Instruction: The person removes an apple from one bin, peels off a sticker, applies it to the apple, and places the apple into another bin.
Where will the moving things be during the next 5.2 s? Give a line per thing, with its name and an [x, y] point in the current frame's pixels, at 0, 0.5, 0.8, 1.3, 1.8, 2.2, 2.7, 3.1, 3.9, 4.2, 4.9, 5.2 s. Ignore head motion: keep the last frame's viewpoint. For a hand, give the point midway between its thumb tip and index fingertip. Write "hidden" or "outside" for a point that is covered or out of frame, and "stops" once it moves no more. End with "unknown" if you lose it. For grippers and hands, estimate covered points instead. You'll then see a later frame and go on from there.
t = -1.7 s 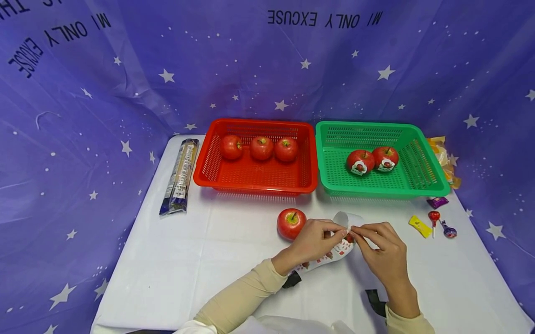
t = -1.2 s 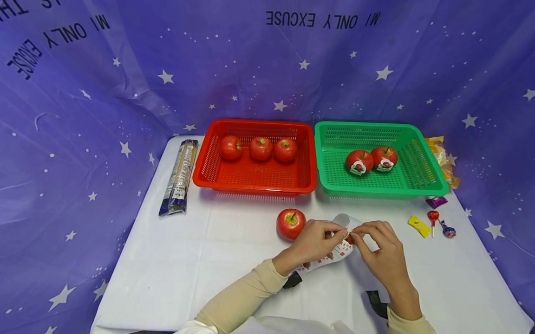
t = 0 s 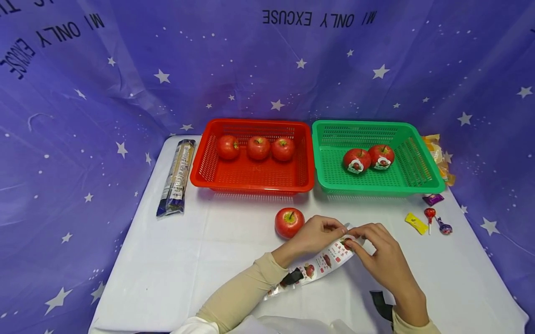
red apple: [289, 223] [289, 223] [289, 223] [289, 223] [289, 223] [289, 223] [290, 224] [288, 219] [292, 207] [293, 203] stops
white strip of apple stickers: [320, 263] [322, 265] [322, 281] [329, 286] [329, 285] [329, 290] stops
white sticker with apple picture: [343, 248] [344, 251] [347, 253] [348, 238] [346, 230] [339, 225] [329, 224] [328, 223] [311, 223] [303, 219] [297, 211] [294, 215]
left hand: [347, 234] [352, 236] [354, 238] [354, 241] [345, 247] [309, 228] [289, 225] [289, 218] [289, 201] [292, 194] [290, 194] [287, 190]
right hand: [347, 241] [350, 252] [352, 255] [359, 236] [357, 226] [350, 222] [338, 221] [334, 222] [315, 218] [306, 213] [295, 206] [296, 218]

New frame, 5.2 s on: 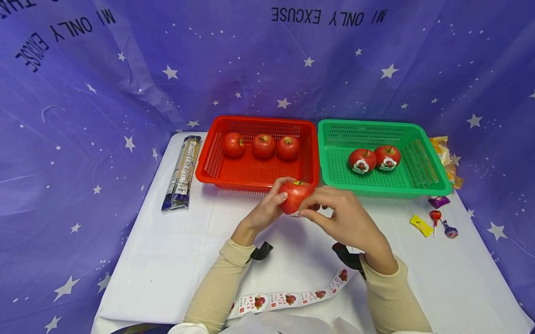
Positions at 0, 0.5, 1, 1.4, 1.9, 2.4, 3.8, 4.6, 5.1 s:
white sticker with apple picture: [298, 213] [297, 221] [302, 221] [303, 210] [303, 209] [303, 209] [299, 204] [303, 199] [304, 201]
left hand: [292, 189] [291, 184] [296, 189] [298, 189] [298, 190] [298, 189] [297, 184] [304, 194] [305, 197]
right hand: [300, 216] [299, 233] [303, 215] [302, 206] [302, 203] [302, 199] [304, 193] [306, 196] [309, 198]

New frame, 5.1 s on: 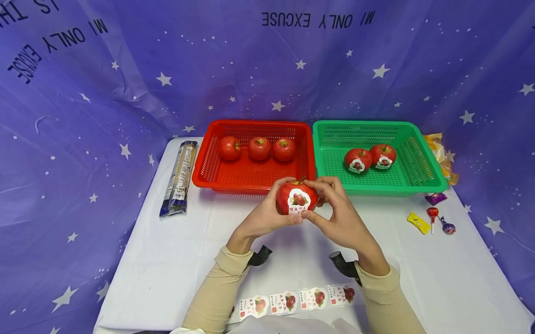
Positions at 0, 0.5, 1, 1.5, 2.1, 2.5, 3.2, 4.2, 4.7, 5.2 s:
red apple: [297, 199] [298, 199] [299, 198] [301, 198] [310, 194] [327, 170] [349, 153] [345, 146] [342, 150] [338, 155]
white sticker with apple picture: [298, 201] [300, 202] [302, 201] [303, 201] [313, 201] [331, 179] [350, 161] [344, 152] [341, 157] [337, 161]
left hand: [299, 198] [301, 200] [300, 197] [300, 197] [311, 193] [330, 167] [349, 150] [347, 147] [342, 149] [342, 142]
right hand: [303, 199] [304, 198] [303, 200] [307, 201] [327, 199] [426, 175] [433, 180] stops

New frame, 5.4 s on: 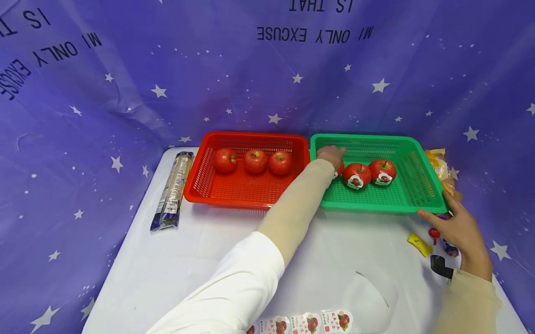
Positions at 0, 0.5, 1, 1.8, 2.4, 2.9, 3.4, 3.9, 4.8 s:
left hand: [341, 155] [342, 157] [341, 157] [339, 161] [323, 157] [242, 230] [227, 258] [207, 223] [198, 183]
right hand: [435, 201] [436, 202] [436, 202] [437, 203] [436, 203] [435, 206] [382, 194] [304, 171] [270, 152]

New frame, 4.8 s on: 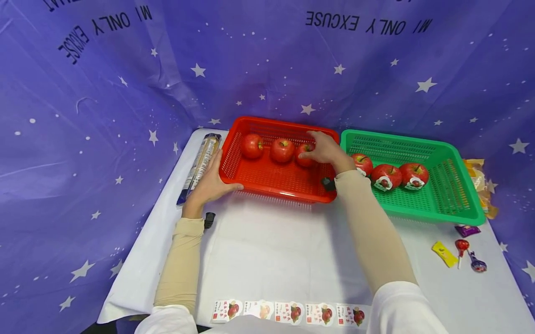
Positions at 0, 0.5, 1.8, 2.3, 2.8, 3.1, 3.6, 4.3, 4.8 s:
red apple: [306, 155] [306, 154] [305, 155] [309, 160] [324, 233] [320, 239] stops
white strip of apple stickers: [342, 315] [342, 315] [342, 315] [342, 315] [342, 315] [342, 315] [342, 315] [344, 316] [340, 328]
right hand: [302, 143] [300, 148] [301, 153] [306, 160] [319, 236] [314, 239] [330, 238] [379, 255] [378, 217]

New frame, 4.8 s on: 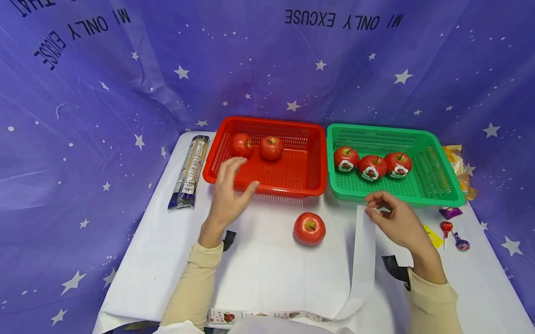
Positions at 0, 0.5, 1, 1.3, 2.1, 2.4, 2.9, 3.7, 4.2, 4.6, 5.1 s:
white strip of apple stickers: [334, 316] [337, 313] [329, 294] [321, 290] [325, 233] [326, 229] [326, 229] [334, 233] stops
left hand: [253, 172] [338, 214] [335, 200] [325, 183] [329, 202] [336, 212] [338, 210] [339, 209] [332, 208] [335, 207] [340, 204]
right hand: [365, 206] [358, 182] [349, 197] [324, 230] [351, 202] [357, 195] [343, 201] [344, 202] [342, 206] [344, 206] [348, 211]

